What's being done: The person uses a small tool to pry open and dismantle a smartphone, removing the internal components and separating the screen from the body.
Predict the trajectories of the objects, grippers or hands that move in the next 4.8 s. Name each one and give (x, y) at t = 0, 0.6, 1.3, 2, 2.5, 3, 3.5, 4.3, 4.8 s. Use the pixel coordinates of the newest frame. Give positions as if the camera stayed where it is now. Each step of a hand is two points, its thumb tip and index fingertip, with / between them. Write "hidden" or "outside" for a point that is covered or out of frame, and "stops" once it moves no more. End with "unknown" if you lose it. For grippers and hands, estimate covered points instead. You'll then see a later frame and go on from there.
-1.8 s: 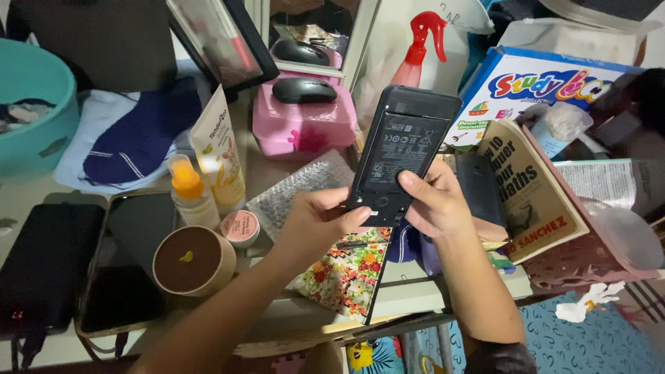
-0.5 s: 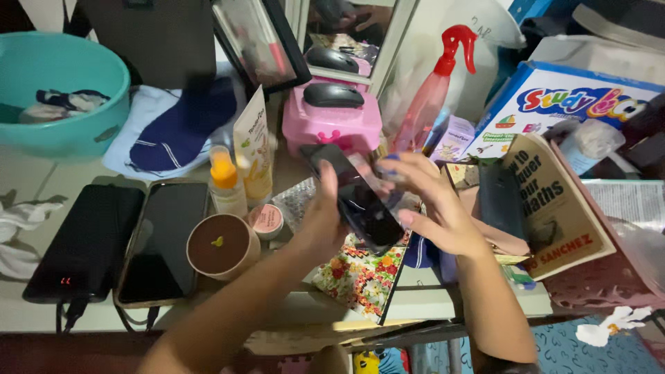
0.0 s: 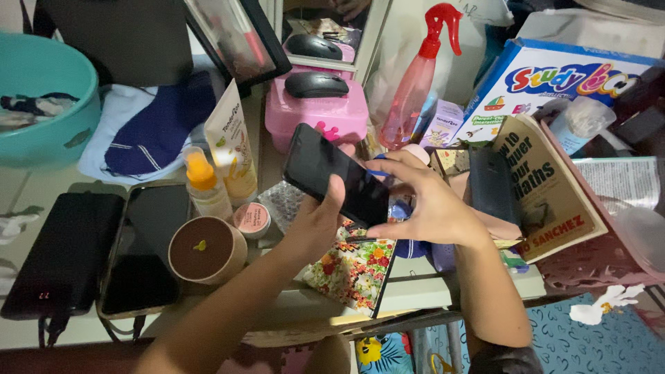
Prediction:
black smartphone body: (337, 179) (340, 184) (352, 203) (345, 183) (336, 180) (350, 169) (367, 170) (354, 184) (359, 191)
glossy phone screen panel: (338, 176) (344, 181) (355, 202) hidden hidden (350, 166) (366, 170) (361, 165) (366, 158)
blue plastic pry pick: (378, 169) (371, 164) (379, 156) (415, 157) (380, 178) (389, 147) (396, 145) (408, 141) hidden
left hand: (336, 178)/(348, 159) (378, 226)/(361, 170) (391, 257)/(363, 166) (353, 193)/(326, 146) (336, 179)/(346, 175) (349, 200)/(348, 163) (344, 188)/(341, 179) (362, 204)/(374, 174) (370, 211)/(373, 193)
right hand: (370, 235)/(366, 167) (370, 239)/(369, 178) (371, 234)/(372, 180) (359, 192)/(399, 155) (366, 215)/(357, 183) (386, 204)/(374, 165) (406, 151)/(393, 145) (388, 216)/(384, 153) (394, 211)/(396, 143)

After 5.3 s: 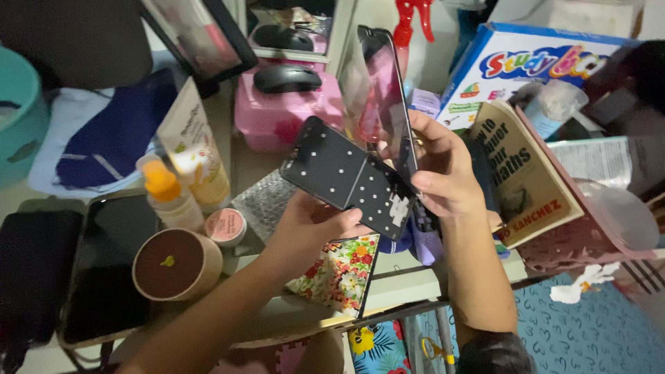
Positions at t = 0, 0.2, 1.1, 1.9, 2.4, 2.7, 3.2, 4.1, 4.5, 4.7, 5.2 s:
black smartphone body: (348, 179) (346, 177) (327, 181) (334, 180) (346, 185) (337, 191) (343, 193) (343, 193) (341, 198) (341, 196) (353, 191)
glossy phone screen panel: (390, 104) (401, 101) (527, 129) (530, 164) (495, 179) (494, 173) (476, 179) (450, 176) (451, 189) (453, 193) (421, 209)
blue plastic pry pick: hidden hidden (468, 93) (465, 107) (463, 115) (460, 114) hidden hidden hidden (454, 127) (444, 143)
left hand: (356, 215)/(359, 196) (354, 212)/(358, 194) (356, 219)/(357, 211) (357, 219)/(362, 210) (365, 234)/(368, 220) (358, 233)/(360, 206) (362, 238)/(359, 210) (363, 238)/(359, 179) (362, 233)/(344, 165) (361, 231)/(347, 165) (366, 233)/(371, 216)
right hand: (416, 178)/(396, 114) (429, 185)/(407, 114) (449, 200)/(471, 103) (448, 206)/(477, 117) (435, 199)/(478, 116) (441, 189)/(481, 106) (437, 187)/(466, 106) (436, 190)/(450, 117) (443, 193)/(451, 123) (449, 192)/(453, 126) (406, 240)/(423, 157)

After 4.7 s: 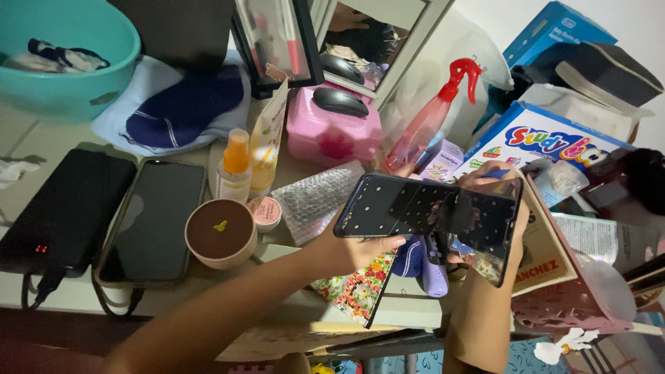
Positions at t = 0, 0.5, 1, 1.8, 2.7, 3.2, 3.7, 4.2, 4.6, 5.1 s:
black smartphone body: (393, 207) (395, 208) (391, 205) (371, 212) (377, 198) (380, 202) (414, 177) (422, 186) (401, 205) (408, 210)
glossy phone screen panel: (485, 226) (457, 233) (451, 186) (410, 169) (396, 187) (382, 198) hidden hidden hidden hidden
blue plastic pry pick: (497, 173) (488, 183) (473, 165) (454, 164) (446, 170) (432, 175) (460, 176) (461, 176) hidden hidden
left hand: (403, 241)/(404, 183) (399, 247)/(406, 233) (399, 247)/(402, 234) (344, 233)/(363, 237) (331, 245)/(333, 239) (340, 224)/(367, 213) (383, 204)/(394, 201) (386, 209)/(397, 207) (374, 196)/(383, 185) (380, 205)/(387, 193)
right hand: (486, 223)/(492, 173) (437, 259)/(468, 191) (447, 250)/(456, 172) (425, 235)/(433, 173) (412, 240)/(427, 180) (408, 256)/(413, 184) (436, 200)/(446, 185) (452, 204)/(448, 194) (402, 239)/(396, 221) (401, 245)/(396, 218)

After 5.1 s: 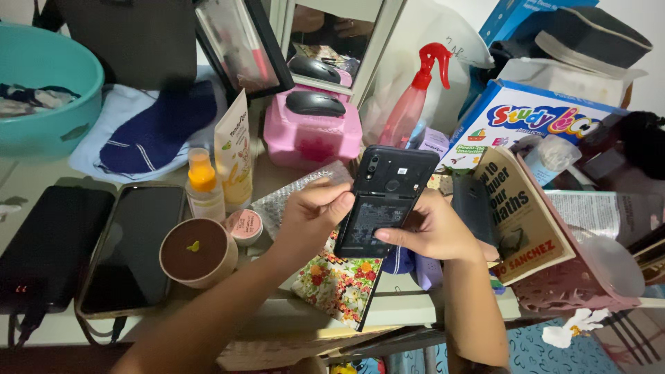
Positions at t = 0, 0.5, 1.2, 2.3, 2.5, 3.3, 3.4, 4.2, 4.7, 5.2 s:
black smartphone body: (384, 203) (385, 210) (388, 209) (377, 223) (378, 224) (389, 219) (386, 218) (384, 215) (384, 215) (401, 169)
left hand: (352, 201)/(361, 188) (353, 203)/(366, 192) (352, 204)/(364, 196) (347, 190)/(353, 176) (342, 185)/(354, 175) (348, 198)/(366, 190) (347, 196)/(364, 189) (344, 196)/(363, 189) (344, 196)/(364, 198) (367, 213)/(382, 194)
right hand: (382, 238)/(375, 211) (389, 242)/(379, 213) (388, 242)/(379, 207) (387, 253)/(376, 229) (390, 254)/(377, 228) (399, 250)/(383, 222) (397, 250)/(382, 222) (390, 251)/(378, 220) (389, 250)/(380, 219) (406, 191)/(393, 181)

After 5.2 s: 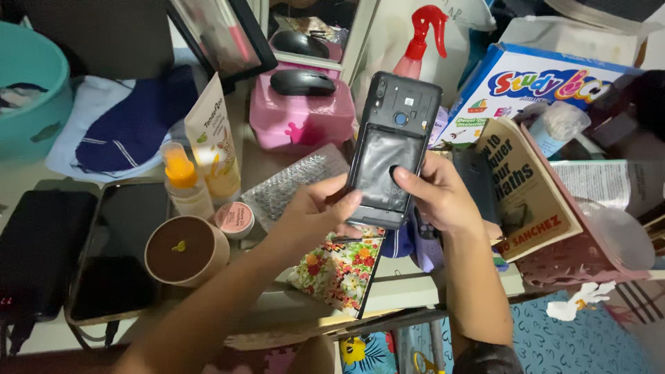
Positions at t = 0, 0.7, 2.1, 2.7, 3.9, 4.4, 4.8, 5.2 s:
black smartphone body: (393, 151) (399, 162) (402, 168) (403, 168) (398, 165) (403, 167) (401, 164) (343, 151)
left hand: (358, 200)/(375, 178) (365, 220)/(380, 200) (369, 225)/(381, 207) (370, 225)/(383, 208) (373, 223)/(388, 198) (371, 230)/(387, 208) (372, 233)/(384, 201) (353, 209)/(339, 173)
right hand: (400, 173)/(386, 163) (401, 189)/(391, 170) (404, 196)/(394, 177) (405, 195)/(395, 175) (405, 187)/(394, 172) (407, 196)/(397, 178) (404, 191)/(394, 173) (397, 195)/(392, 192)

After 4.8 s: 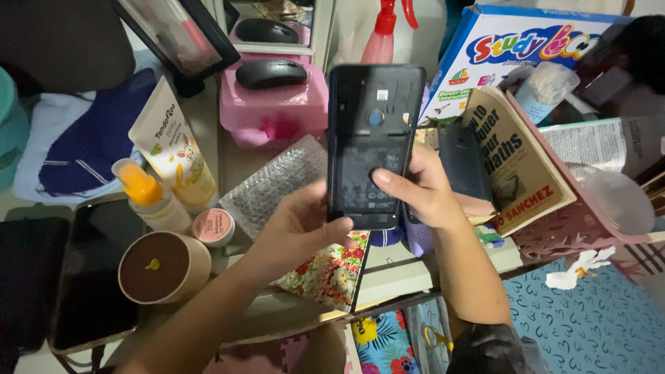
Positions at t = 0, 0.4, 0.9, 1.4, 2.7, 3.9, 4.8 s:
black smartphone body: (373, 146) (311, 139) (306, 144) (307, 144) (307, 140) (313, 143) (322, 153)
blue plastic pry pick: hidden (376, 168) (343, 242) stops
left hand: (348, 224)/(359, 188) (326, 200)/(312, 162) (320, 192)/(305, 154) (326, 202)/(302, 154) (340, 216)/(312, 152) (338, 216)/(313, 154) (342, 223)/(320, 163)
right hand: (379, 176)/(368, 157) (375, 179)/(370, 176) (359, 226)/(345, 212) (337, 223)/(334, 198) (374, 188)/(382, 185) (375, 206)/(394, 194) (386, 193)/(382, 190)

